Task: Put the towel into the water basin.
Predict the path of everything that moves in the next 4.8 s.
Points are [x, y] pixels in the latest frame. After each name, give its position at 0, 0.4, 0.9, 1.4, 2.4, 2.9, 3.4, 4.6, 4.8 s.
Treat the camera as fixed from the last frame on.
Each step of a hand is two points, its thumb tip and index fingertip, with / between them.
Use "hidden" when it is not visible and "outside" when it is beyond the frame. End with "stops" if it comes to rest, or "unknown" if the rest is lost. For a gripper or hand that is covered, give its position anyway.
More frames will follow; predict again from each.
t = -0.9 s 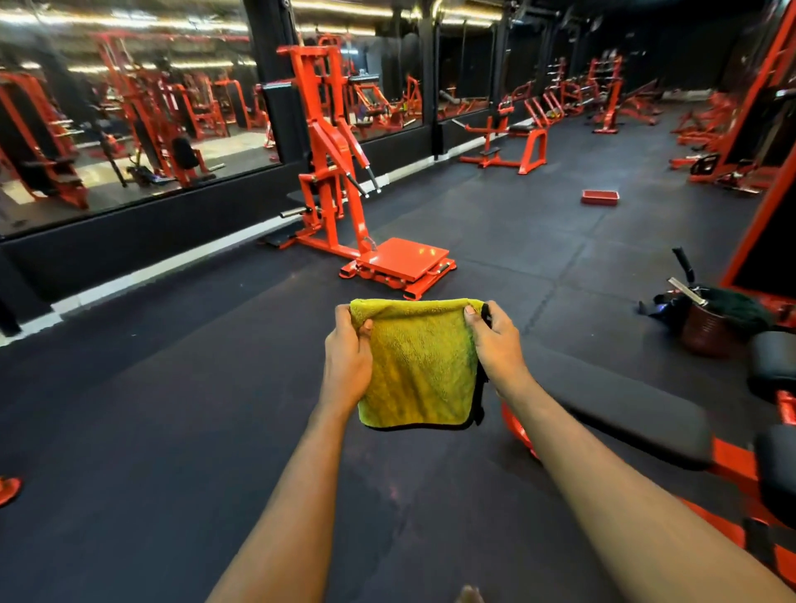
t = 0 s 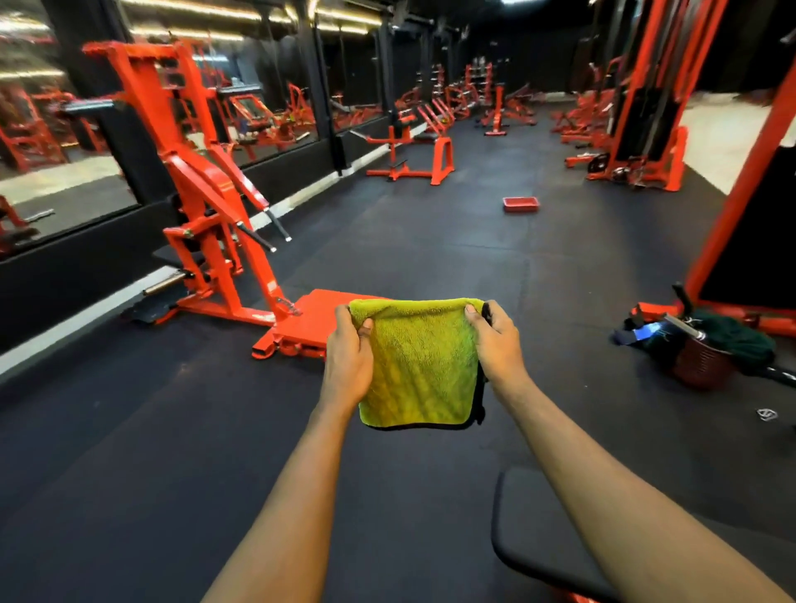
yellow-green towel with black trim: [419, 364] [439, 271] [460, 213] [477, 177] [504, 137] [517, 127] [518, 120] [531, 112] [532, 112]
left hand: [366, 322]/[361, 323] [408, 241]/[405, 242] [438, 188]/[435, 192] [463, 158]/[460, 162] [495, 125]/[492, 128] [509, 116]/[507, 119] [510, 112]/[508, 114] [524, 106]/[523, 108] [526, 106]/[524, 107]
right hand: [467, 309]/[472, 328] [476, 240]/[479, 252] [488, 189]/[490, 195] [502, 160]/[502, 165] [521, 127]/[522, 129] [532, 117]/[532, 119] [530, 111]/[531, 114] [541, 106]/[542, 107] [542, 107]/[542, 107]

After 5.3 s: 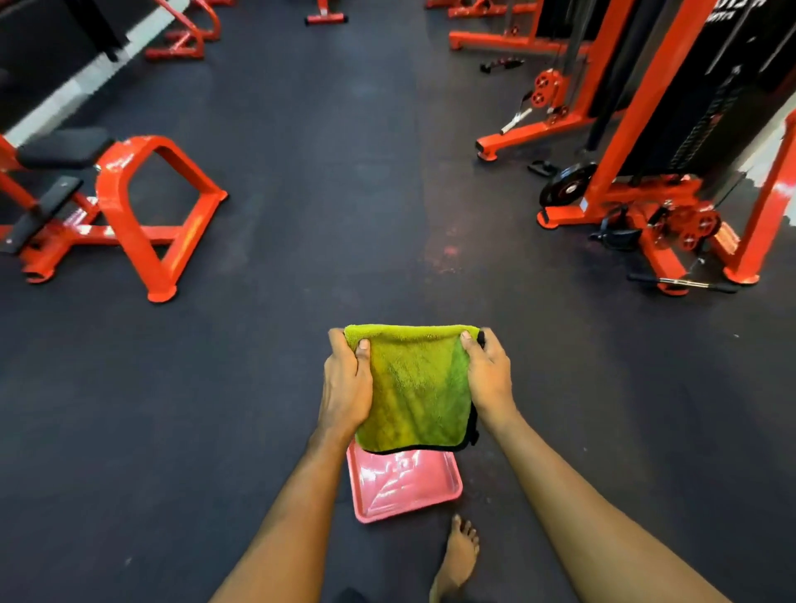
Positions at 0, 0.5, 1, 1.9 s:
yellow-green towel with black trim: [415, 387] [404, 441] [401, 472] [398, 456]
left hand: [361, 340]/[355, 348] [368, 413]/[363, 421] [377, 453]/[372, 456] [381, 468]/[374, 458]
right hand: [463, 336]/[466, 353] [435, 411]/[439, 421] [424, 450]/[428, 456] [416, 454]/[424, 445]

